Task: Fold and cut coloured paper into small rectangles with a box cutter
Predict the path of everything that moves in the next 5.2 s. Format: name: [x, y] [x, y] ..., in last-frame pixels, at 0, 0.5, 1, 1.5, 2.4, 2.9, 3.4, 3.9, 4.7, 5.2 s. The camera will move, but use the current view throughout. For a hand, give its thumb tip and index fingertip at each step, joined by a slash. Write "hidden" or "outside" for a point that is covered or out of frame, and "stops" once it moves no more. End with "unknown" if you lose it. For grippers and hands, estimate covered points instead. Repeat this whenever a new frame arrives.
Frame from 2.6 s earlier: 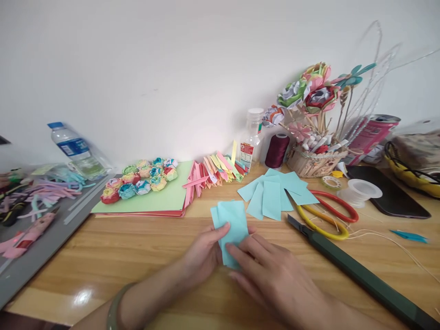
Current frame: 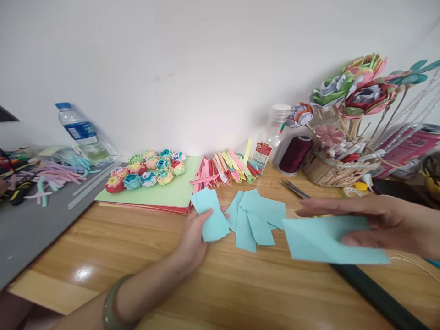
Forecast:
stack of light blue paper rectangles: [210, 215] [211, 215] [211, 216] [212, 216] [222, 215] [218, 218] [216, 214] [212, 216] [215, 219] [218, 220]
light blue paper rectangle: hidden hidden [274, 186] [258, 196] [225, 214] hidden hidden hidden hidden hidden
light blue paper rectangle: hidden hidden [267, 202] [266, 195] [266, 195] [266, 194] [272, 179] hidden hidden hidden
light blue paper rectangle: [333, 240] [309, 202] [309, 202] [309, 202] [309, 202] [309, 202] [300, 200] [295, 198] [250, 211] hidden
left hand: [216, 208]/[218, 204] [217, 209]/[218, 203] [217, 209]/[220, 203] [217, 210]/[219, 203] [213, 197]/[236, 198] [225, 208]/[229, 205] [221, 202]/[224, 197] [220, 204]/[219, 197] [216, 200]/[222, 195] [225, 211]/[228, 200]
right hand: [330, 223]/[300, 201] [273, 209]/[270, 194] [273, 197]/[276, 198] unknown

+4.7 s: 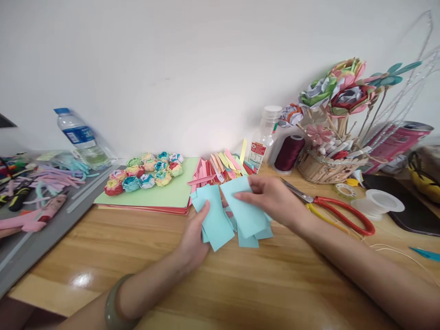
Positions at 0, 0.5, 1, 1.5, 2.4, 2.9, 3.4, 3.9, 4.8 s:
stack of light blue paper rectangles: [213, 217] [216, 218] [210, 216] [209, 217] [210, 216] [209, 216] [213, 220] [213, 226] [224, 205]
small bunch of light blue paper rectangles: [253, 233] [252, 217] [268, 205] [259, 212] [273, 198] [295, 179] [269, 200] [223, 240] [247, 202]
left hand: [213, 199]/[219, 194] [222, 209]/[225, 199] [211, 207]/[211, 197] [212, 209]/[212, 199] [212, 209]/[215, 199] [206, 202]/[213, 200] [215, 206]/[216, 200] [219, 209]/[216, 195] [212, 198]/[217, 185]
right hand: [233, 193]/[237, 195] [244, 211]/[253, 188] [269, 202]/[268, 173] [269, 182]/[269, 160] [268, 204]/[261, 196] [290, 183]/[286, 172] [267, 200]/[262, 192] [215, 236]/[216, 238] [243, 203]/[242, 197]

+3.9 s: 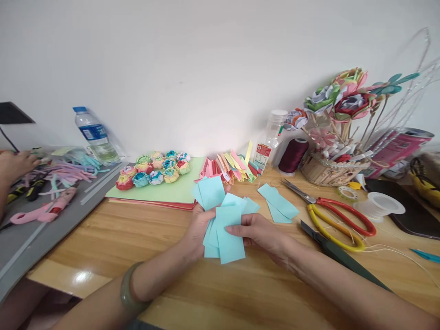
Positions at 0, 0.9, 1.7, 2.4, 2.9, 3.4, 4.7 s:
stack of light blue paper rectangles: [220, 220] [231, 201] [269, 201] [266, 201] [265, 217] [255, 221] [244, 195]
small bunch of light blue paper rectangles: [230, 233] [253, 199] hidden hidden hidden hidden hidden
narrow light blue paper strip: [250, 206] hidden [241, 217] [253, 238] [266, 255] [301, 263] [301, 263]
left hand: [226, 205]/[223, 192] [219, 194]/[224, 183] [229, 213]/[226, 197] [242, 238]/[249, 232] [251, 255]/[258, 242] [256, 270]/[265, 252] [233, 225]/[238, 205]
right hand: [223, 229]/[223, 231] [249, 200]/[247, 195] [273, 195]/[278, 190] [263, 198]/[265, 191] [262, 200]/[264, 195] [244, 221]/[248, 220] [255, 211]/[252, 195]

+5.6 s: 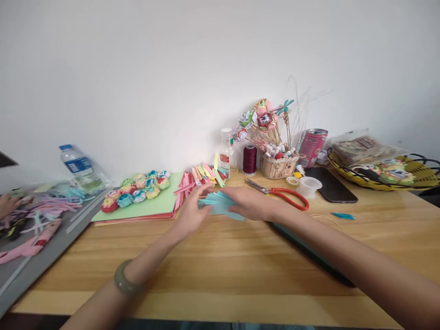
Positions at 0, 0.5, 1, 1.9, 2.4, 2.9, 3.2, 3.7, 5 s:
stack of light blue paper rectangles: [220, 203] [224, 205] [241, 206] [217, 205] [225, 209] [224, 210] [225, 212] [224, 213] [222, 214]
left hand: [210, 207]/[212, 186] [208, 214]/[211, 184] [204, 206]/[210, 193] [215, 214]/[211, 189] [218, 219]/[215, 189] [212, 215]/[214, 194] [214, 220]/[213, 194] [215, 219]/[215, 195] [216, 215]/[219, 208]
right hand: [225, 211]/[220, 199] [227, 208]/[225, 199] [235, 206]/[236, 199] [223, 212]/[222, 201] [240, 210]/[228, 195] [240, 211]/[233, 195] [234, 214]/[234, 194] [233, 214]/[228, 196] [235, 212]/[227, 203]

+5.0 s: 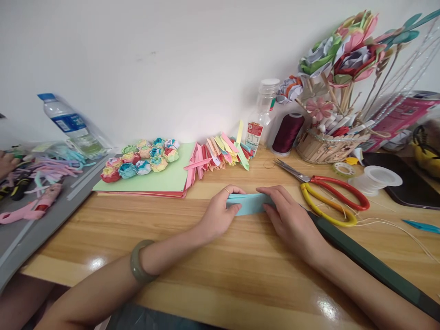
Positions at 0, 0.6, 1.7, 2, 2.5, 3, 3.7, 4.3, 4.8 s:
stack of light blue paper rectangles: [249, 204] [250, 201] [259, 231] [255, 204] [252, 197] [248, 203] [239, 204] [252, 217] [257, 215]
narrow light blue paper strip: hidden hidden hidden hidden hidden [271, 196] [270, 192] [263, 182] [263, 182]
left hand: [240, 204]/[244, 196] [235, 206]/[242, 188] [262, 212]/[265, 218] [258, 208]/[255, 207] [259, 206]/[261, 208] [247, 193]/[257, 197] [241, 190]/[259, 195] [265, 216]/[273, 215] [277, 247]/[259, 191]
right hand: [267, 203]/[256, 191] [265, 212]/[262, 184] [285, 221]/[268, 220] [283, 198]/[281, 185] [258, 208]/[255, 204] [258, 207]/[255, 211] [279, 194]/[279, 187] [268, 208]/[265, 190] [265, 210]/[263, 190]

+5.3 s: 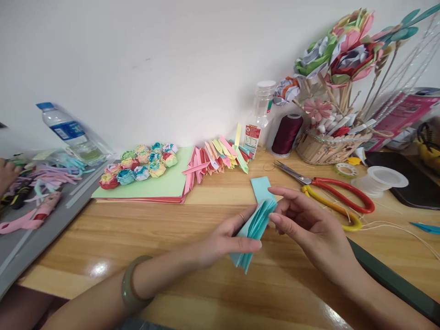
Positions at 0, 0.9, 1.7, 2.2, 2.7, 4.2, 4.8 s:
stack of light blue paper rectangles: [252, 234] [254, 237] [251, 233] [250, 240] [247, 236] [226, 206] [222, 203]
folded light blue paper sheets: hidden hidden hidden hidden hidden [267, 189] [251, 199]
left hand: [266, 244]/[269, 205] [261, 247]/[272, 215] [239, 215]/[257, 227] [247, 215]/[261, 225] unknown
right hand: [269, 212]/[266, 193] [272, 210]/[268, 203] [285, 206]/[282, 218] [268, 221]/[256, 204] [274, 231]/[257, 224] [273, 191]/[273, 193] [258, 203]/[259, 219]

